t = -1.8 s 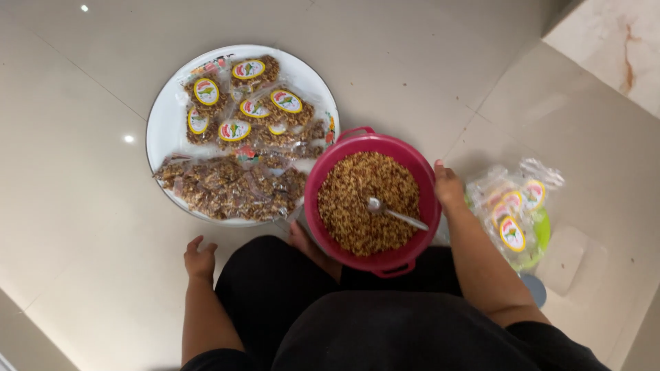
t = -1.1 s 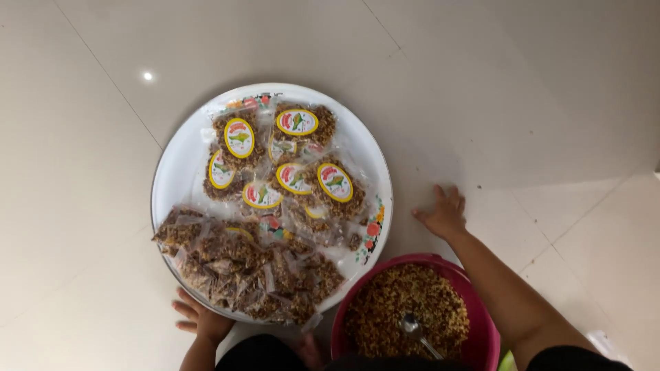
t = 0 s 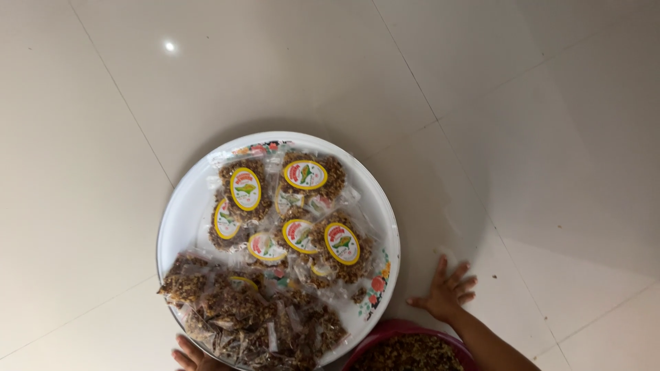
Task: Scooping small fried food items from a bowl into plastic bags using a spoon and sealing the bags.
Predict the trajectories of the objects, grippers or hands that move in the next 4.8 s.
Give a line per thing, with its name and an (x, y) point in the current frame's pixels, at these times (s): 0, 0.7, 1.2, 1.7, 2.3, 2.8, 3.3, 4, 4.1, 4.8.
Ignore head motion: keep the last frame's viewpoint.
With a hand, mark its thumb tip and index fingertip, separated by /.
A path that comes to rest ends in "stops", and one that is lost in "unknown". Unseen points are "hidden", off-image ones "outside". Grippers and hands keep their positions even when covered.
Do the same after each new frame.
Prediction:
red plastic bowl of fried bits: (410, 356) (410, 356) (410, 356) (410, 356) (410, 356) (410, 356) (410, 356) outside outside outside
large white round tray of snack packets: (278, 251) (278, 251) (278, 251) (278, 251) (278, 251) (278, 251) (278, 251) (281, 273) (280, 288) (290, 360)
right hand: (406, 301)/(447, 257) (409, 313)/(451, 272) (410, 308)/(452, 268) (443, 304)/(451, 283) outside/(331, 355) (324, 370)/(331, 351) outside outside outside outside/(452, 369)

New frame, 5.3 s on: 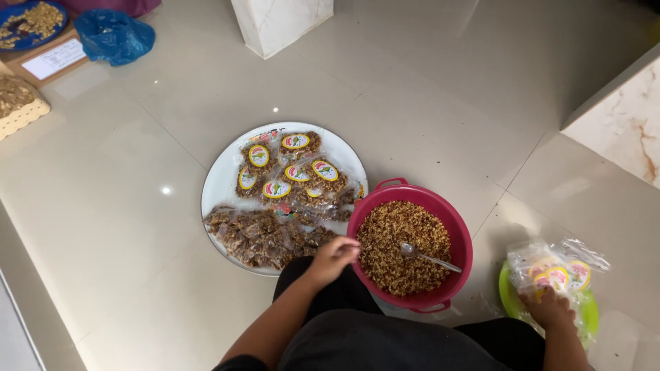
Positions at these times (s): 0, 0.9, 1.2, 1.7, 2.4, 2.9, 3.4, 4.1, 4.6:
clear plastic bag with yellow oval label: (552, 289) (503, 231) (447, 235) (385, 276) (383, 281) (390, 286) (406, 288) (389, 253) (388, 250)
left hand: (357, 251)/(359, 247) (380, 268)/(383, 263) (377, 262)/(374, 244) (383, 234)/(405, 238) (381, 238)/(405, 244) (390, 254)/(416, 265) (405, 286)/(415, 259) (359, 230)/(394, 241) (350, 228)/(388, 234)
right hand: (519, 290)/(545, 285) (529, 242)/(538, 223) (469, 241)/(471, 218) (398, 264)/(411, 235) (398, 260)/(404, 240) (410, 267)/(416, 270) (421, 274)/(434, 275) outside unknown

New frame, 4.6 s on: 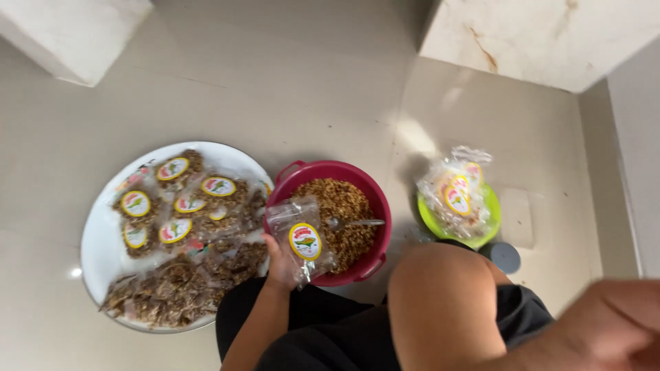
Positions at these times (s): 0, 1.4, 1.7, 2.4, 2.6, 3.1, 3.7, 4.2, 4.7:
metal spoon: (356, 223) (356, 223) (356, 223) (354, 222) (354, 222) (353, 222) hidden hidden (350, 239)
clear plastic bag with yellow oval label: (303, 239) (303, 230) (300, 231) (318, 249) (318, 250) (313, 237) (323, 242) (321, 242) (315, 239)
left hand: (259, 234)/(301, 220) (260, 228)/(297, 218) (260, 229)/(297, 218) (301, 236)/(325, 230) (306, 237)/(323, 227) (293, 229)/(309, 223) (305, 228)/(321, 227) (304, 226)/(319, 225) (299, 226)/(315, 226)

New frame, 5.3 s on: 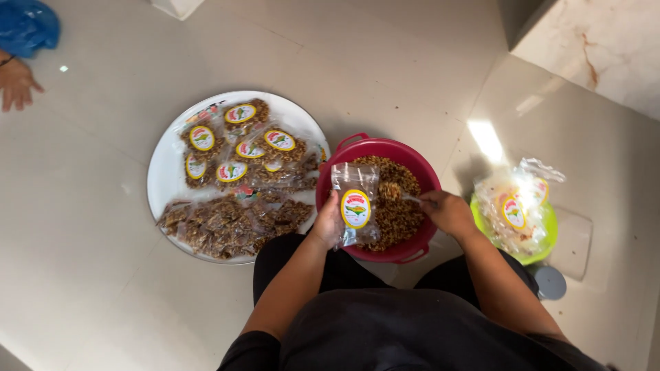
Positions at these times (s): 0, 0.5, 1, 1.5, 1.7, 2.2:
metal spoon: (408, 197) (415, 167) (402, 176) (400, 177) (399, 177) (418, 169)
left hand: (333, 188)/(357, 193) (340, 195)/(364, 196) (345, 196)/(369, 197) (344, 195)/(366, 198) (342, 194)/(366, 196) (311, 185)/(346, 182)
right hand: (423, 202)/(421, 197) (430, 174)/(427, 168) (419, 181)/(415, 175) (421, 182)/(418, 178) (423, 181)/(418, 178) (431, 187)/(430, 178)

